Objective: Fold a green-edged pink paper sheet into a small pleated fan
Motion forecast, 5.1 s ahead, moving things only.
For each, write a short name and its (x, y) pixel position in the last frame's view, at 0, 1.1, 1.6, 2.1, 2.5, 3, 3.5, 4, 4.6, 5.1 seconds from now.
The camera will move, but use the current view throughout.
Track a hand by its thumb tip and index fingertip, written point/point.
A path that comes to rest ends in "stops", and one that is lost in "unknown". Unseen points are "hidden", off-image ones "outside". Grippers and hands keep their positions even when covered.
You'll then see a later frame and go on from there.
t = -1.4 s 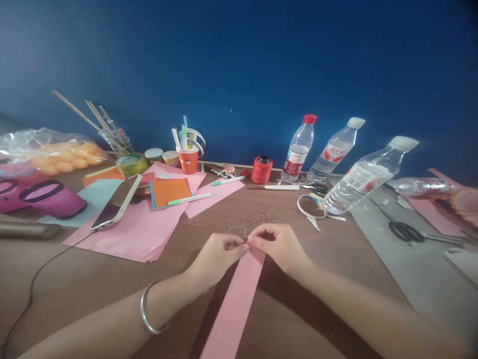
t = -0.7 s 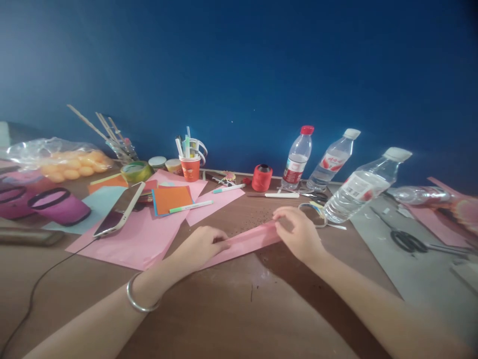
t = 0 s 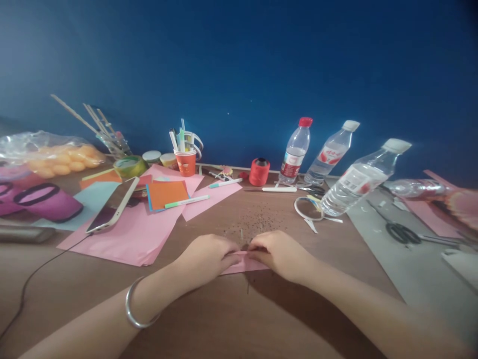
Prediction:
green-edged pink pleated paper: (243, 262) (244, 268) (247, 274) (248, 267) (250, 270) (251, 267) (252, 270) (254, 267) (240, 231) (238, 236)
left hand: (241, 253)/(235, 263) (239, 254)/(237, 264) (241, 258)/(242, 268) (238, 251)/(241, 260) (240, 254)/(241, 261) (236, 251)/(239, 258) (237, 256)/(240, 261) (234, 253)/(245, 260) (210, 220)/(215, 224) (225, 228)/(227, 235)
right hand: (252, 254)/(250, 260) (257, 255)/(252, 263) (253, 259)/(251, 267) (259, 253)/(260, 261) (256, 255)/(251, 262) (255, 254)/(251, 259) (253, 257)/(250, 262) (254, 256)/(250, 261) (271, 223)/(268, 228) (256, 233)/(258, 238)

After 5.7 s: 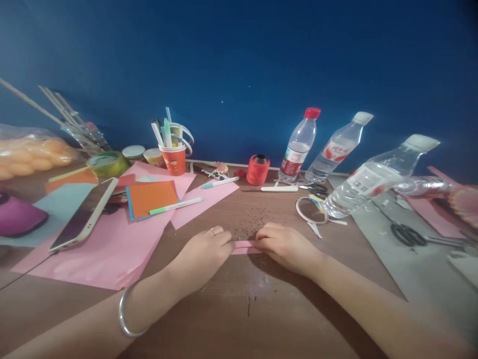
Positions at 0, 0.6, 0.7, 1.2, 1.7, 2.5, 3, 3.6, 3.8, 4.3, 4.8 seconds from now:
green-edged pink pleated paper: (243, 247) (242, 247) (245, 246) (244, 247) (242, 250) (239, 263) (243, 259) (239, 263) (241, 261) (246, 258) (246, 256)
left hand: (221, 249)/(226, 255) (209, 252)/(222, 254) (205, 254)/(219, 253) (189, 258)/(199, 251) (225, 250)/(229, 254) (237, 253)/(229, 249) (231, 254)/(234, 254) (224, 258)/(236, 251) (237, 263)/(239, 251) (238, 267)/(238, 252) (243, 259)/(237, 257)
right hand: (259, 247)/(253, 249) (256, 244)/(252, 249) (264, 243)/(262, 250) (287, 242)/(289, 251) (250, 247)/(253, 251) (247, 277)/(245, 249) (254, 252)/(251, 253) (251, 264)/(253, 255) (250, 274)/(255, 256) (251, 277)/(258, 256) (252, 260)/(260, 257)

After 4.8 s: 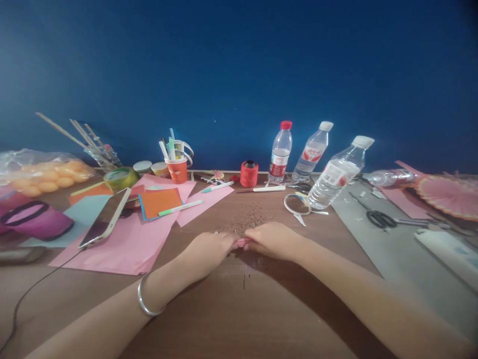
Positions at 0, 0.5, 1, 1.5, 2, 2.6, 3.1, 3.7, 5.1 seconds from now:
green-edged pink pleated paper: (240, 243) (242, 240) (242, 232) (246, 224) (246, 227) (238, 226) (232, 226) (238, 221) (230, 199)
left hand: (238, 244)/(234, 246) (228, 242)/(223, 254) (218, 232)/(211, 245) (201, 222)/(207, 227) (238, 253)/(244, 228) (222, 249)/(222, 229) (216, 253)/(211, 230) (237, 221)/(236, 215) (234, 197)/(236, 201)
right hand: (246, 245)/(253, 244) (258, 235)/(267, 246) (267, 229)/(282, 239) (271, 221)/(277, 223) (267, 224)/(273, 228) (240, 246)/(234, 222) (260, 251)/(253, 222) (249, 223)/(245, 222) (243, 199)/(244, 192)

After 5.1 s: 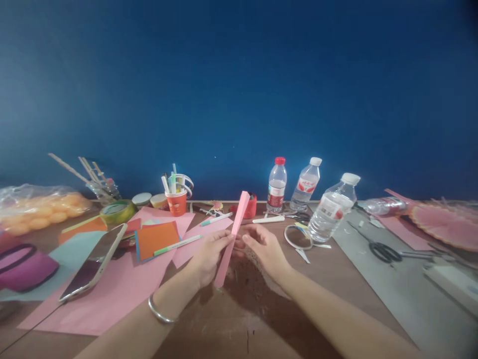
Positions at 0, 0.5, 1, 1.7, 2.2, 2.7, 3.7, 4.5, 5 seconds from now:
green-edged pink pleated paper: (233, 237) (241, 244) (244, 251) (242, 249) (241, 250) (235, 242) (237, 236) (240, 228) (238, 226)
left hand: (237, 235)/(239, 239) (241, 246)/(236, 255) unknown
right hand: (246, 237)/(247, 228) (238, 244)/(241, 241) (242, 242)/(246, 247) (242, 239)/(243, 246) (243, 245)/(246, 245) (245, 238)/(247, 243) (248, 235)/(248, 238) (243, 242)/(242, 237) (244, 241)/(240, 240)

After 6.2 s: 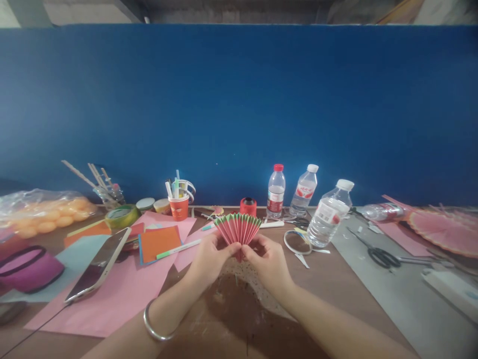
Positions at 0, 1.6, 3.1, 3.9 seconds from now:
green-edged pink pleated paper: (238, 231) (236, 249) (244, 253) (244, 255)
left hand: (242, 243)/(241, 242) (233, 264)/(237, 277) (247, 252)/(244, 247) (250, 256)/(244, 250)
right hand: (244, 246)/(241, 249) (242, 249)/(238, 244) (247, 258)/(245, 255) (244, 261)/(242, 258)

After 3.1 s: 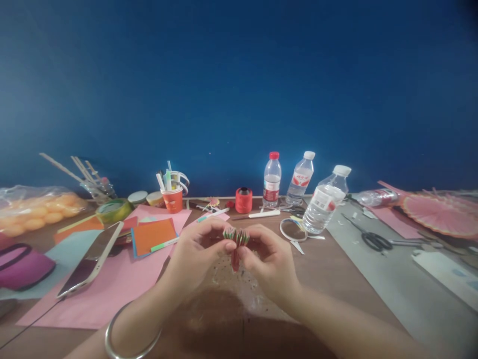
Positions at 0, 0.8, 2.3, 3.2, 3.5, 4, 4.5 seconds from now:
green-edged pink pleated paper: (236, 243) (235, 245) (233, 237) (236, 236) (236, 237) (238, 222) (246, 236)
left hand: (238, 242)/(235, 238) (241, 246)/(235, 240) (218, 231)/(218, 230) (207, 223)/(207, 225) (207, 221)/(212, 225) (207, 238)/(221, 229) (238, 266)/(240, 259)
right hand: (239, 248)/(237, 245) (236, 251)/(234, 248) (239, 242)/(237, 242) (241, 247)/(242, 240) (245, 245)/(251, 254) (255, 222)/(256, 210) (241, 230)/(240, 226)

